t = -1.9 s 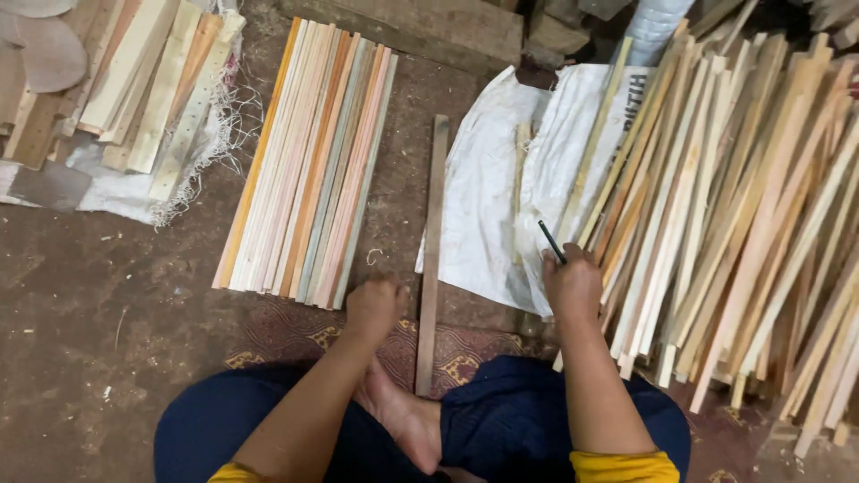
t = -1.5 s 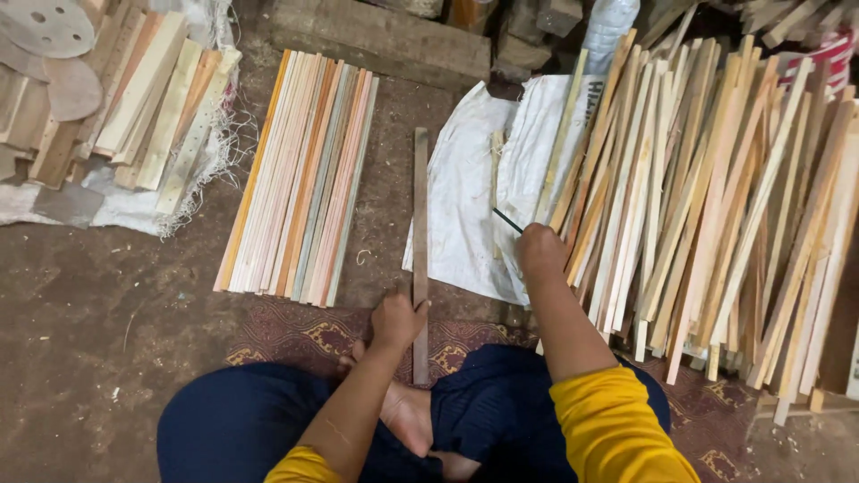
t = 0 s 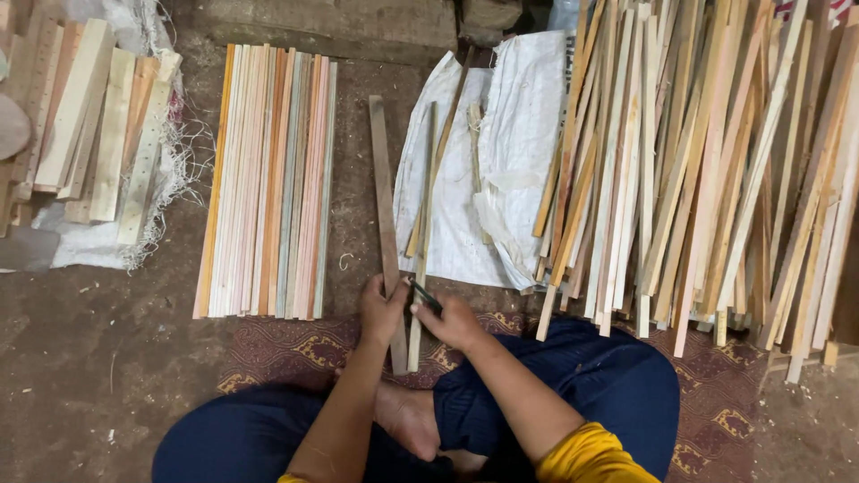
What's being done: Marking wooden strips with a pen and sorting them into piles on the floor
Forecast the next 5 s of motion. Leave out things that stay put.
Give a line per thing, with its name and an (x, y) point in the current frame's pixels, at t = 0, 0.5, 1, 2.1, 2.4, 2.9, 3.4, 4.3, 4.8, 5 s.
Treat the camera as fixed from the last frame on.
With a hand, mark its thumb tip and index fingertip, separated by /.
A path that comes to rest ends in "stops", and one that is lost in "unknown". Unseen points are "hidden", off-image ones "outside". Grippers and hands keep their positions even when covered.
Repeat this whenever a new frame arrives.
dark green pen: (425, 297) (435, 187) (465, 192) (438, 300) (431, 306) (433, 304) (423, 335) (424, 329) (419, 329) (415, 331)
dark brown wooden straightedge: (387, 235) (384, 219) (372, 223) (368, 227) (358, 227) (362, 229) (387, 241) stops
pale greenish wooden strip: (423, 237) (412, 227) (411, 230) (420, 240) (381, 220) (397, 241) (396, 243) (397, 232) stops
yellowish tan wooden strip: (439, 150) (435, 139) (460, 152) (460, 178) stops
left hand: (406, 282)/(396, 280) (409, 268)/(395, 266) (408, 267)/(393, 265) (382, 279)/(386, 285) (376, 278)/(379, 282) (377, 278)/(383, 283) (391, 275)/(402, 281) (378, 213)/(375, 218) stops
right hand: (416, 310)/(430, 310) (427, 202)/(431, 211) (451, 216)/(463, 203) (420, 330)/(424, 324) (418, 331)/(420, 324) (420, 331)/(426, 324) (419, 363)/(424, 363) (418, 354)/(424, 342) (413, 356)/(431, 332) (412, 359)/(427, 332)

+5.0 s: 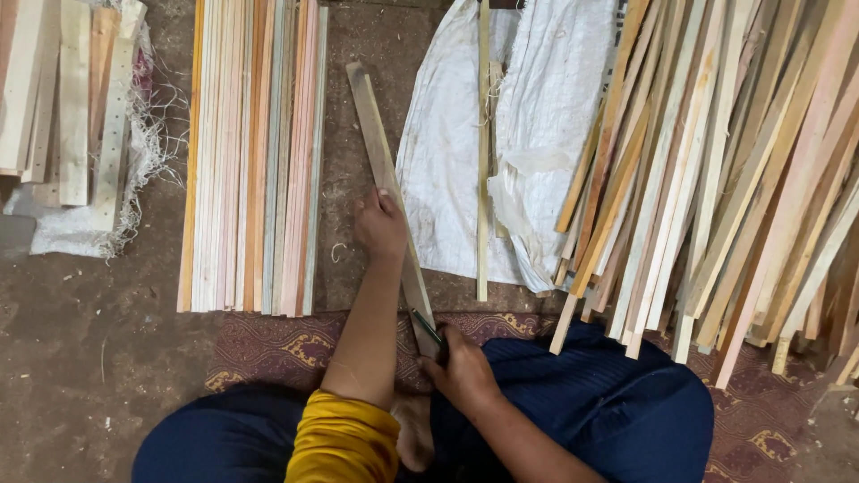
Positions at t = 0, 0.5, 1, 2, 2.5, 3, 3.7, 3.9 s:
dark green pen: (428, 331) (429, 329) (433, 329) (453, 321) (440, 334) (442, 335) (460, 328) (464, 330)
left hand: (383, 194)/(382, 194) (382, 195)/(370, 182) (389, 186)/(382, 179) (391, 190)/(387, 181) (393, 189)/(386, 183) (395, 195)/(389, 187) (401, 192)/(396, 183) (399, 190)/(392, 179)
right hand: (425, 363)/(441, 332) (424, 363)/(445, 329) (427, 363)/(452, 328) (432, 360)/(447, 338) (427, 370)/(453, 334) (430, 373)/(453, 334) (444, 343)/(453, 346) (457, 349)/(457, 354)

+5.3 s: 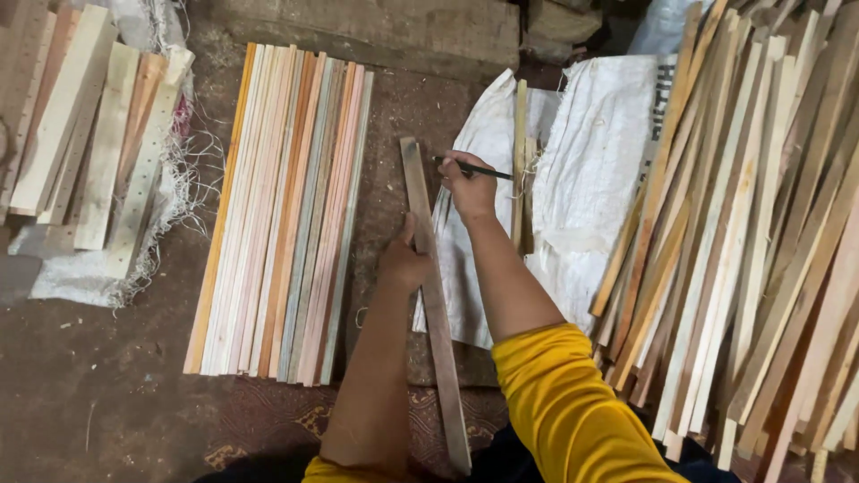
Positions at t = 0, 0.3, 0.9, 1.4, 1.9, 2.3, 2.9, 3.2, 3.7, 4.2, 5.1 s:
dark green pen: (476, 169) (460, 158) (462, 184) (480, 286) (499, 396) (513, 466) (515, 466) (466, 411) (500, 408) (428, 283) (227, 136)
dark brown wooden straightedge: (435, 305) (438, 309) (433, 307) (435, 297) (431, 282) (429, 282) (419, 286) (419, 286) (419, 278) stops
pale greenish wooden strip: hidden hidden hidden hidden hidden hidden (432, 295) (435, 291) (442, 306) (404, 343) (228, 184)
left hand: (424, 255)/(410, 218) (421, 256)/(408, 222) (418, 257)/(409, 223) (421, 254)/(404, 221) (415, 261)/(421, 254) (414, 263)/(415, 256) (409, 263)/(410, 248) (413, 263)/(401, 246) (453, 354)/(428, 335) (396, 421)/(392, 397) (200, 338)/(193, 327)
right hand: (446, 161)/(446, 156) (432, 152)/(433, 148) (434, 185)/(430, 181) (448, 282)/(446, 278) (463, 390)/(459, 384) (471, 456)/(467, 449) (491, 466)/(478, 473) (446, 443)/(463, 429) (466, 441)/(478, 439) (392, 315)/(403, 310) (226, 178)/(230, 176)

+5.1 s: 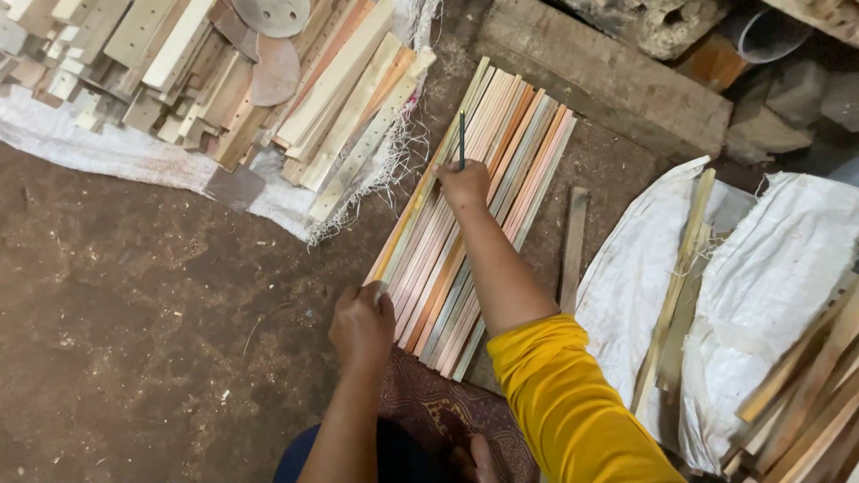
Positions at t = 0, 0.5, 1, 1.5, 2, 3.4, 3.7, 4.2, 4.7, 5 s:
dark green pen: (462, 141) (458, 143) (458, 143) (515, 218) (665, 391) (591, 441) stops
dark brown wooden straightedge: (569, 302) (569, 302) (569, 302) (569, 302) (569, 302) (546, 330) (544, 327) (573, 327) stops
pale greenish wooden strip: (431, 177) (434, 172) (434, 171) (434, 168) (443, 196) stops
yellowish tan wooden strip: (672, 290) (672, 290) (672, 290) (672, 290) (672, 290) (599, 335) (591, 337) (592, 337) (594, 345) (588, 341)
left hand: (382, 301)/(378, 289) (374, 298)/(369, 285) (372, 295)/(367, 283) (380, 291)/(367, 276) (587, 423)/(561, 404) (576, 408)/(569, 397) (571, 403)/(563, 391) (592, 388)/(587, 378) (599, 392)/(591, 382) (590, 388)/(585, 378)
right hand: (443, 174)/(446, 173) (441, 174)/(445, 174) (446, 175)/(446, 172) (500, 234)/(508, 224) (654, 408)/(683, 401) (576, 458)/(590, 467) (575, 456)/(583, 456) (581, 458)/(580, 460) stops

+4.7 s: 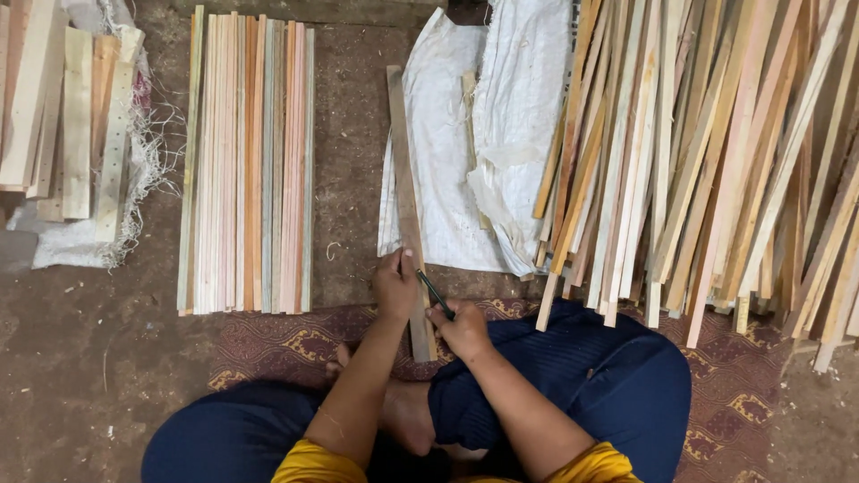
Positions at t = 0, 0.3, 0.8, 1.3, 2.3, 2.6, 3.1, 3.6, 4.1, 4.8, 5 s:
left hand: (411, 253)/(409, 250) (409, 254)/(407, 250) (411, 256)/(406, 252) (409, 260)/(408, 256) (415, 267)/(411, 260) (413, 254)/(406, 255) (401, 190)/(390, 190) (403, 185)/(391, 176) (406, 189)/(396, 182) (398, 162)/(399, 170) (399, 164)/(398, 171)

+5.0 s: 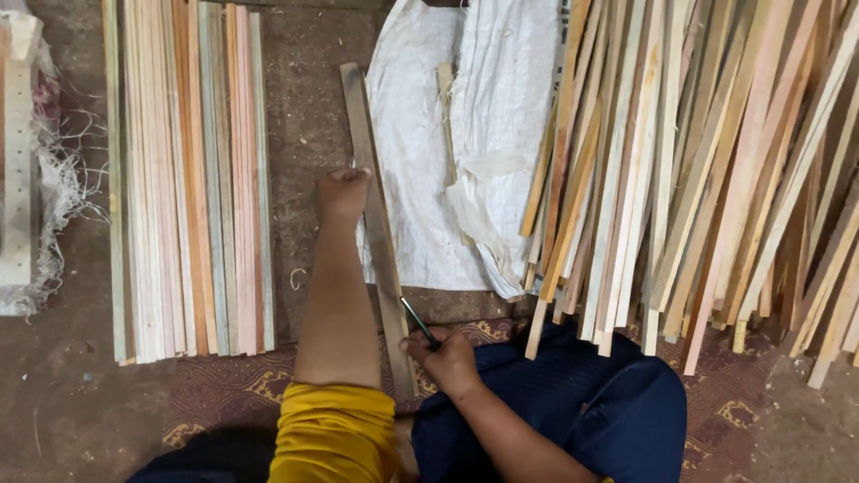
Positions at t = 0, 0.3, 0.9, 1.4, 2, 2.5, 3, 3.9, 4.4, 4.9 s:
dark green pen: (419, 322) (416, 323) (418, 322) (412, 320) (413, 322) (417, 312) (453, 253) (394, 90) (403, 154) (428, 267)
left hand: (364, 174)/(363, 181) (362, 173)/(359, 180) (361, 193)/(364, 195) (369, 205)/(365, 203) (369, 208)/(366, 203) (373, 209)/(369, 204) (369, 209)/(368, 203) (373, 215)/(369, 211) (370, 215)/(371, 212) (369, 208)/(371, 206)
right hand: (407, 347)/(414, 347) (404, 347)/(416, 354) (405, 354)/(412, 348) (404, 349)/(411, 343) (406, 351)/(412, 349) (410, 326)/(412, 342) (447, 235)/(412, 248) (367, 85)/(365, 81) (378, 153)/(374, 152) (397, 261)/(392, 257)

